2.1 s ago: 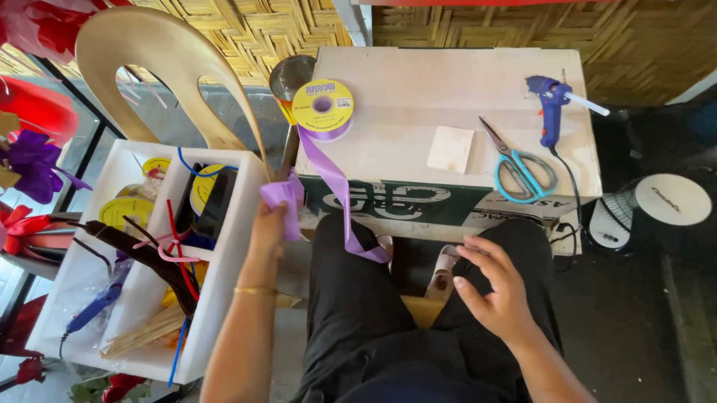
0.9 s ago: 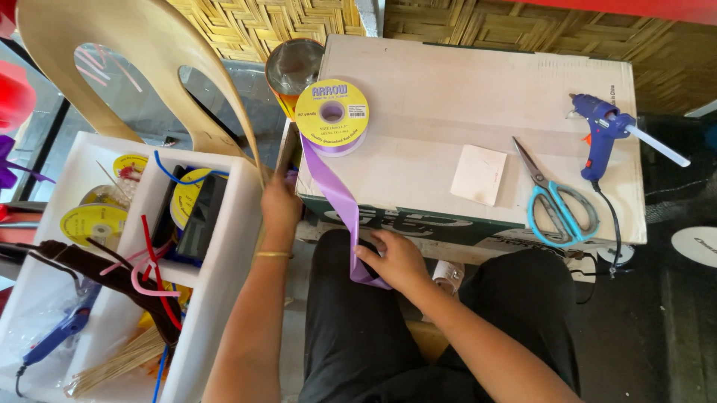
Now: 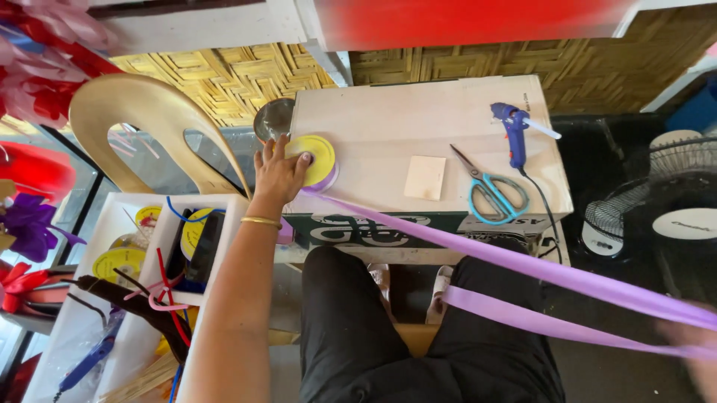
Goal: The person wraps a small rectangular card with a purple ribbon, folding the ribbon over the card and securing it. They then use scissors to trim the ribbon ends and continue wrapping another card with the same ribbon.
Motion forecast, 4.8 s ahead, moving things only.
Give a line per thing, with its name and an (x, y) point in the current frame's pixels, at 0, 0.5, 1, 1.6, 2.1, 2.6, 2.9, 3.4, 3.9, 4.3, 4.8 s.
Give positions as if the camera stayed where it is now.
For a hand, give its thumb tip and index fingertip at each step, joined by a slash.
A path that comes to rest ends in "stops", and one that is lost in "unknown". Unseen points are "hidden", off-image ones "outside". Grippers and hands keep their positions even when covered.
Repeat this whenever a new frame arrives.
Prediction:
ribbon spool with yellow label: (313, 161) (316, 163) (319, 165) (320, 163) (316, 157) (315, 146) (307, 155) stops
long purple satin ribbon: (583, 285) (499, 292) (471, 275) (481, 272) (629, 324) (556, 324) (565, 308) (414, 350) (388, 349) (404, 318) (381, 355)
left hand: (306, 154)/(308, 159) (324, 163)/(321, 165) (321, 161)/(315, 163) (324, 156)/(316, 162) (313, 148)/(311, 153) (325, 157)/(316, 144) (477, 375)/(484, 316) (325, 346)/(354, 320) (358, 357)/(368, 313) (311, 388)/(325, 324) outside
right hand: (652, 322)/(664, 306) (659, 310)/(687, 299) (404, 256)/(409, 257) (379, 260)/(400, 241) (597, 325)/(597, 332) (665, 371)/(660, 342) (482, 340)/(470, 314) (456, 389)/(434, 344) (399, 394)/(382, 325) (515, 301)/(505, 289) (508, 306)/(518, 277)

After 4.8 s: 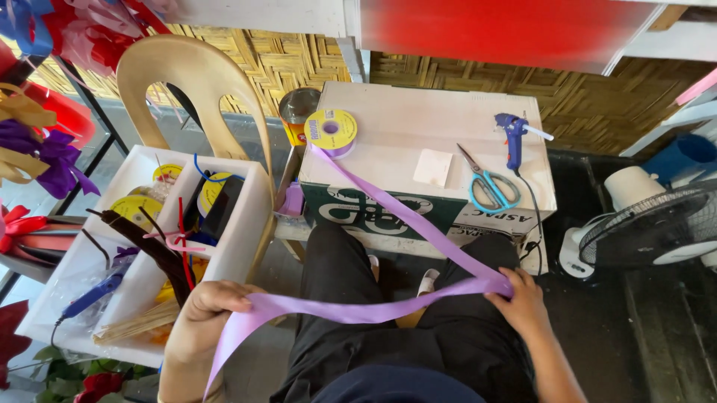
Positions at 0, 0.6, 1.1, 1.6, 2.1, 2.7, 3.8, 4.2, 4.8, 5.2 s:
long purple satin ribbon: (375, 312) (404, 272) (392, 275) (401, 287) (372, 307) (390, 255) (415, 274) (403, 307) (427, 266) (432, 273)
small rectangular card: (432, 167) (432, 167) (432, 167) (432, 167) (431, 168) (405, 226) (432, 287) (417, 321) (440, 284) (441, 290)
left hand: (243, 318)/(248, 308) (225, 340)/(255, 343) (379, 279)/(379, 289) (404, 289)/(425, 282) (360, 276)/(373, 278) (380, 262)/(378, 262) (409, 297)/(413, 286) (405, 286)/(409, 275) (407, 277)/(396, 283) (407, 295)/(406, 292)
right hand: (489, 292)/(500, 269) (411, 227)/(391, 220) (425, 277)/(413, 246) (406, 286)/(396, 282) (429, 188)/(434, 164) (427, 218)/(422, 207) (444, 248)/(441, 253) (420, 272)/(420, 283) (474, 257)/(446, 243) (464, 251)/(458, 247)

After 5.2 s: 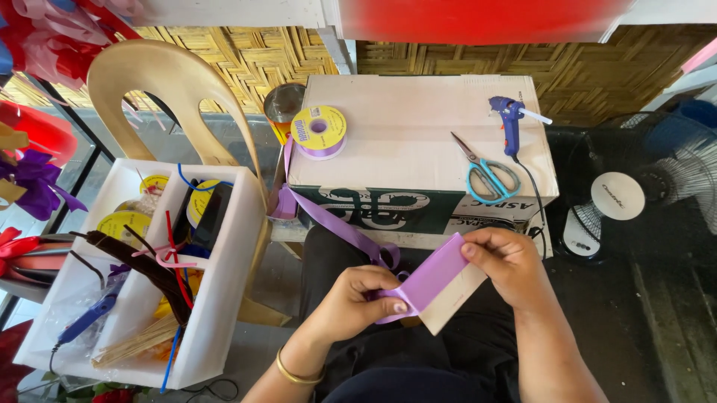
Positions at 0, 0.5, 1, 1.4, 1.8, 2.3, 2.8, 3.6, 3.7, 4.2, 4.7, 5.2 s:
long purple satin ribbon: (431, 276) (433, 314) (431, 275) (422, 319) (428, 270) (419, 321) (433, 271) (434, 273) (433, 276) (428, 266) (408, 320) (430, 276)
small rectangular card: (444, 288) (448, 328) (442, 285) (433, 336) (439, 284) (435, 335) (445, 284) (446, 286) (445, 290) (439, 281) (424, 332) (441, 290)
left hand: (407, 304)/(405, 299) (415, 290)/(414, 285) (406, 297)/(404, 298) (417, 289)/(421, 287) (406, 287)/(396, 291) (418, 293)/(424, 281) (406, 296)/(409, 293) (408, 300)/(408, 300) (409, 299)/(417, 296) (405, 279)/(390, 292) (412, 290)/(425, 275) (404, 300)/(396, 305)
right hand: (464, 250)/(458, 245) (414, 286)/(400, 240) (464, 253)/(456, 247) (421, 287)/(400, 241) (467, 255)/(459, 246) (419, 286)/(406, 246) (465, 256)/(458, 249) (468, 256)/(462, 249) (465, 258)/(458, 251) (469, 270)/(443, 253) (424, 287)/(413, 249) (464, 259)/(457, 250)

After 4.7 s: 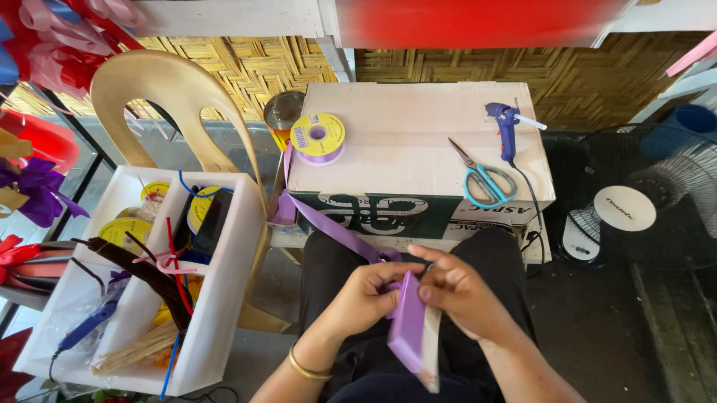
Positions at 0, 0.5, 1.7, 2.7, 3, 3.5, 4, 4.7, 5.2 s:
long purple satin ribbon: (408, 322) (429, 278) (420, 320) (427, 270) (431, 278) (436, 276) (409, 307) (434, 288) (432, 277)
small rectangular card: (423, 334) (439, 292) (436, 336) (438, 285) (443, 292) (445, 292) (423, 320) (445, 301) (443, 291)
left hand: (411, 293)/(424, 278) (403, 302)/(395, 308) (417, 299)/(424, 291) (405, 287)/(383, 298) (405, 304)/(403, 304) (406, 286)/(391, 299) (408, 292)/(419, 278) (408, 307)/(416, 298) (412, 289)/(400, 295)
right hand: (423, 289)/(412, 252) (462, 262)/(456, 253) (422, 293)/(406, 249) (467, 264)/(413, 261) (463, 260)/(457, 252) (436, 284)/(416, 259) (433, 283)/(421, 260) (459, 269)/(450, 267) (470, 274)/(448, 260)

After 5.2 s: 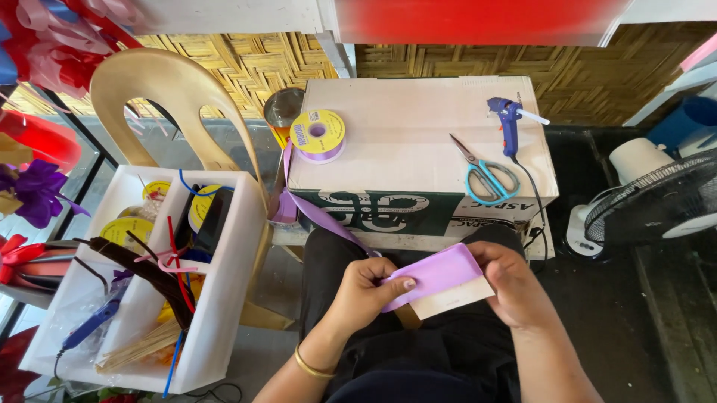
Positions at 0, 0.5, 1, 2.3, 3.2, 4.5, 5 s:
long purple satin ribbon: (435, 273) (425, 324) (441, 277) (444, 284) (438, 274) (436, 280) (437, 269)
small rectangular card: (446, 287) (442, 335) (451, 290) (452, 299) (448, 290) (447, 292) (459, 278)
left hand: (415, 285)/(402, 291) (424, 295)/(434, 280) (415, 302)/(418, 300) (417, 286)/(414, 288) (415, 286)/(407, 289) (409, 307)/(414, 299) (412, 282)/(409, 282)
right hand: (473, 269)/(451, 256) (433, 290)/(414, 255) (471, 260)/(461, 251) (424, 292)/(411, 246) (429, 280)/(409, 255) (466, 260)/(455, 252) (445, 273)/(411, 262)

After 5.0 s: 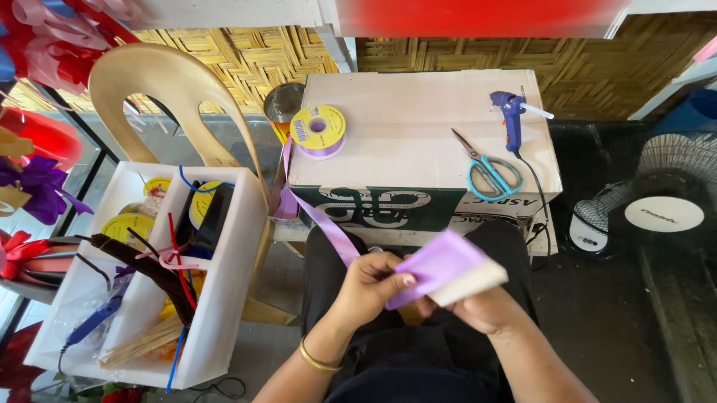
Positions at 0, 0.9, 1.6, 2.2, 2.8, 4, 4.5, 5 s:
long purple satin ribbon: (437, 265) (417, 245) (384, 211) (416, 229) (411, 220) (428, 297) (418, 333) (392, 285)
small rectangular card: (458, 274) (438, 251) (406, 207) (435, 232) (431, 224) (443, 300) (437, 334) (426, 268)
blue-handled scissors: (485, 168) (485, 168) (484, 230) (475, 286) (482, 279) (457, 161) stops
left hand: (411, 278)/(408, 279) (399, 270)/(413, 268) (382, 252)/(384, 229) (400, 275)/(413, 251) (402, 272)/(409, 244) (399, 292)/(393, 288) (411, 300)/(422, 289) (363, 266)/(373, 259)
right hand: (444, 269)/(410, 258) (452, 232)/(437, 233) (470, 237)/(476, 222) (473, 322)/(462, 281) (481, 316)/(494, 285) (449, 266)/(441, 262) (432, 301)/(429, 305) (435, 256)/(436, 258)

